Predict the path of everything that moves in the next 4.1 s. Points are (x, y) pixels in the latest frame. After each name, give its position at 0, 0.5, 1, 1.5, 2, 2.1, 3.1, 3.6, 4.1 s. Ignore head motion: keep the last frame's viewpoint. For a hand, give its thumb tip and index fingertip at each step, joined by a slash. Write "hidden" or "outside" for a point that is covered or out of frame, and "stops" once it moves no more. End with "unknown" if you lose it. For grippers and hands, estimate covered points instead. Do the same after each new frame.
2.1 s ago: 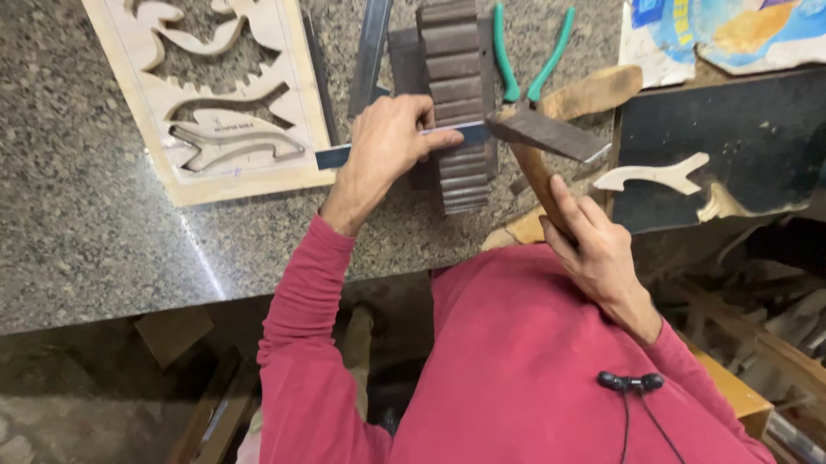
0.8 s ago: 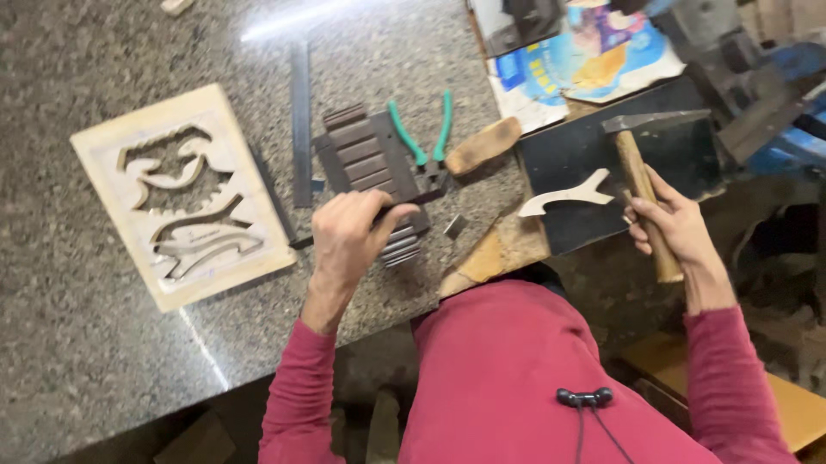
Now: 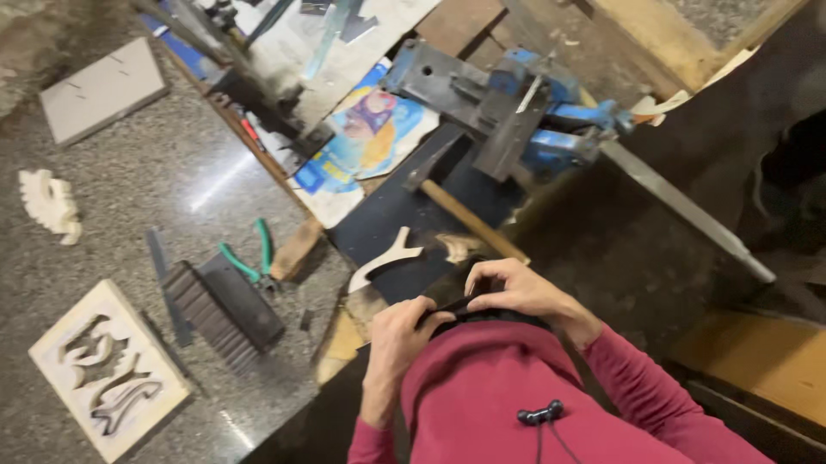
dark blue steel strip: (445, 313) (488, 290) (448, 311) (351, 297) (367, 284) (364, 284) (369, 281) stops
left hand: (451, 315)/(432, 309) (495, 301)/(485, 298) (447, 316)/(441, 307) (365, 301)/(361, 291) (374, 295)/(371, 286) (373, 288)/(370, 281) (398, 262)/(396, 253) (396, 261)/(390, 254) (390, 268)/(386, 262)
right hand: (473, 308)/(470, 295) (511, 287)/(506, 270) (473, 308)/(470, 302) (449, 333)/(449, 337) (445, 343)/(441, 339) (450, 340)/(444, 337) (458, 319)/(455, 318) (455, 327)/(458, 325) (450, 316)/(450, 314)

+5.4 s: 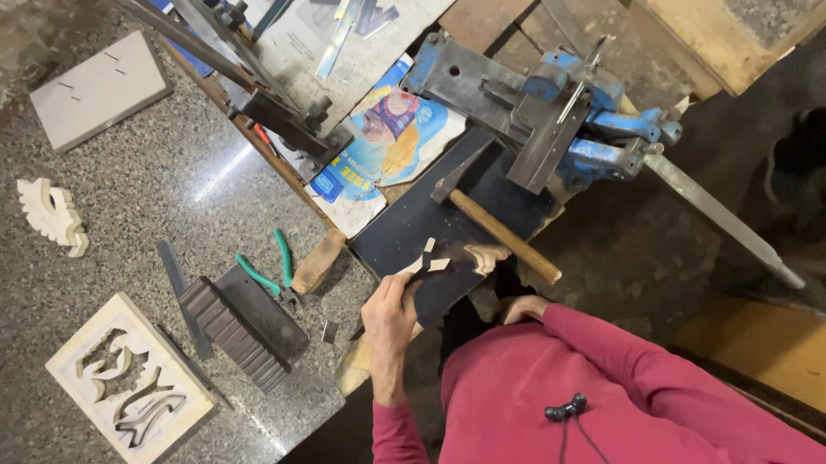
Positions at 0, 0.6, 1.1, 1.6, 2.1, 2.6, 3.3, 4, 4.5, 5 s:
dark blue steel strip: (398, 294) (393, 303) (383, 308) (395, 300) (390, 295) (386, 299) (388, 300) (392, 302) (395, 303) (402, 300)
forked pale wooden template piece: (413, 269) (413, 269) (413, 269) (413, 269) (408, 284) (410, 284) (410, 284) (416, 285) (417, 287) (419, 278)
left hand: (415, 285)/(410, 277) (412, 290)/(407, 284) (401, 293)/(397, 284) (414, 298)/(417, 289) (414, 304)/(419, 288) (418, 302)/(418, 285) (419, 303)/(420, 284) (408, 300)/(413, 285) (407, 324)/(414, 293) (410, 301)/(422, 289)
right hand: (489, 328)/(496, 326) (492, 348)/(495, 341) (481, 304)/(486, 294) (484, 316)/(483, 308) (445, 303)/(441, 275) (450, 296)/(440, 277) (451, 293)/(439, 277) (455, 295)/(445, 282) (457, 296)/(446, 282) (469, 295)/(455, 275)

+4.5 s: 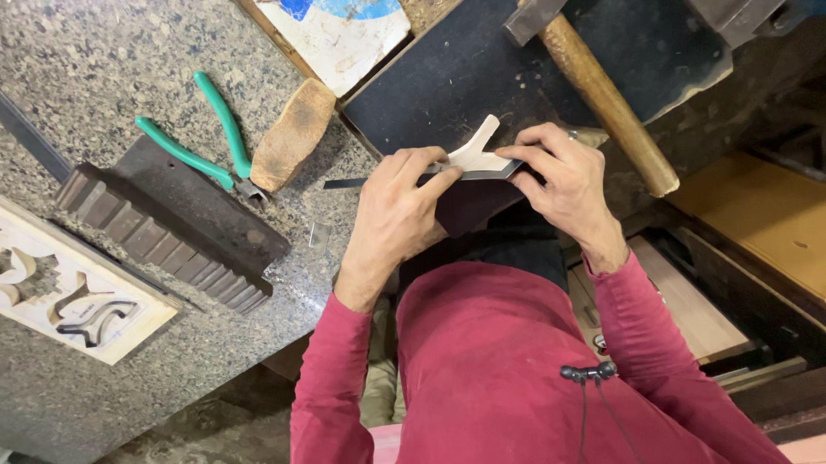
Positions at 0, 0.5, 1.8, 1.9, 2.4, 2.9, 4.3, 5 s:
dark blue steel strip: (419, 178) (434, 181) outside outside outside outside outside outside
forked pale wooden template piece: (458, 157) (470, 154) (476, 121) stops
left hand: (435, 213)/(454, 173) (449, 189)/(472, 173) outside outside outside outside outside outside
right hand: (514, 173)/(504, 152) (537, 178)/(526, 148) outside outside outside outside outside outside

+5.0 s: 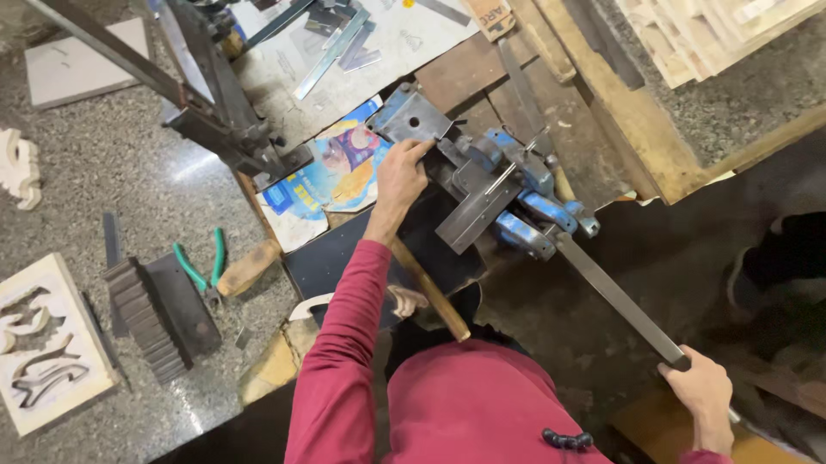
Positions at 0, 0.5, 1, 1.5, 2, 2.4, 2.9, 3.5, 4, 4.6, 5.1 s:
dark blue steel strip: (432, 143) (437, 137) (442, 130) (407, 283) (334, 344) (314, 336) (320, 332) stops
forked pale wooden template piece: (323, 299) (323, 299) (323, 299) (323, 299) (323, 299) (323, 299) (333, 314) (335, 313) (341, 313) stops
long steel lever handle of the blue bender: (639, 318) (645, 315) (624, 309) (633, 315) stops
left hand: (421, 157)/(433, 136) (426, 149)/(432, 133) (436, 145)/(432, 131) (395, 289)/(404, 270) (336, 349)/(339, 336) (324, 340)/(332, 325) (332, 337)/(339, 320) (331, 336)/(339, 317) (335, 326)/(339, 315) stops
right hand: (655, 363)/(666, 352) (663, 363)/(680, 345) (637, 356)/(655, 345) (467, 290)/(455, 263) (385, 336)/(381, 325) (373, 332)/(365, 307) (382, 329)/(373, 310) (382, 327)/(370, 309) (385, 326)/(373, 312) stops

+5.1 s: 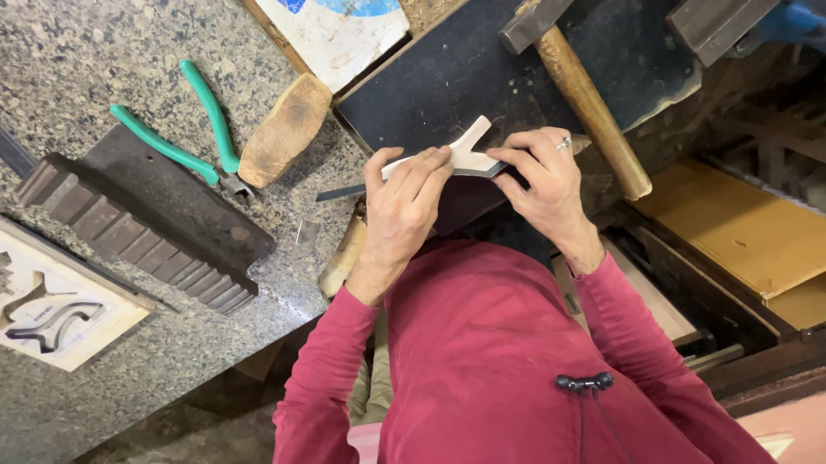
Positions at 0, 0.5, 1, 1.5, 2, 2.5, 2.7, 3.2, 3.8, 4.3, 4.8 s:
wooden-handled hammer: (581, 93) (581, 93) (581, 93) (581, 93) (581, 93) (581, 93) (581, 93) (581, 93) (711, 44) (684, 27) (443, 232)
dark blue steel strip: (408, 179) (411, 179) (428, 215) (417, 279) (261, 351) (111, 406) (59, 392) (45, 341) (129, 314) (112, 324) (69, 309)
forked pale wooden template piece: (441, 155) (445, 152) (461, 165) (486, 104) stops
left hand: (440, 175)/(448, 163) (444, 174)/(452, 166) (463, 238)/(477, 232) (484, 327)/(502, 265) (314, 350)/(314, 328) (170, 398)/(148, 379) (119, 387)/(97, 369) (100, 348)/(93, 331) (177, 322)/(168, 308) (170, 331)/(156, 313) (140, 320)/(118, 303)
right hand: (495, 173)/(496, 154) (503, 171)/(496, 156) (544, 250)/(539, 246) (557, 360)/(544, 367) (645, 156)/(732, 102) (605, 134)/(721, 62) (633, 176)/(763, 158) (546, 254)/(635, 252) (664, 137)/(746, 92) (654, 123)/(708, 97) (419, 342)/(432, 320)

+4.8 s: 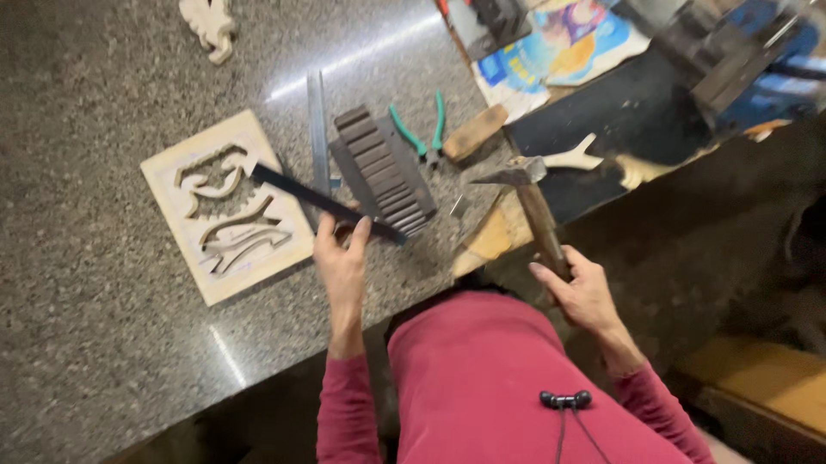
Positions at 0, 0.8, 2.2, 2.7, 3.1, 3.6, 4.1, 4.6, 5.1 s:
wooden-handled hammer: (537, 217) (453, 307) (424, 297) (425, 300) (423, 301) (417, 308) (518, 276) (649, 179) (698, 149)
dark blue steel strip: (329, 205) (359, 179) (365, 198) (363, 198) (367, 199) (367, 200) (361, 204) (459, 182) (553, 191)
left hand: (365, 222)/(355, 210) (381, 216)/(369, 205) (382, 231)/(371, 216) (381, 231)/(368, 217) (383, 231)/(372, 216) (384, 230)/(372, 216) (382, 224)/(371, 208) (482, 198)/(464, 177) (564, 202)/(544, 194)
right hand: (538, 270)/(541, 262) (463, 361)/(488, 322) (444, 350)/(456, 308) (444, 349)/(455, 313) (444, 351)/(451, 316) (438, 352)/(445, 315) (528, 322)/(547, 292) (655, 217)/(664, 187) (615, 227)/(612, 214)

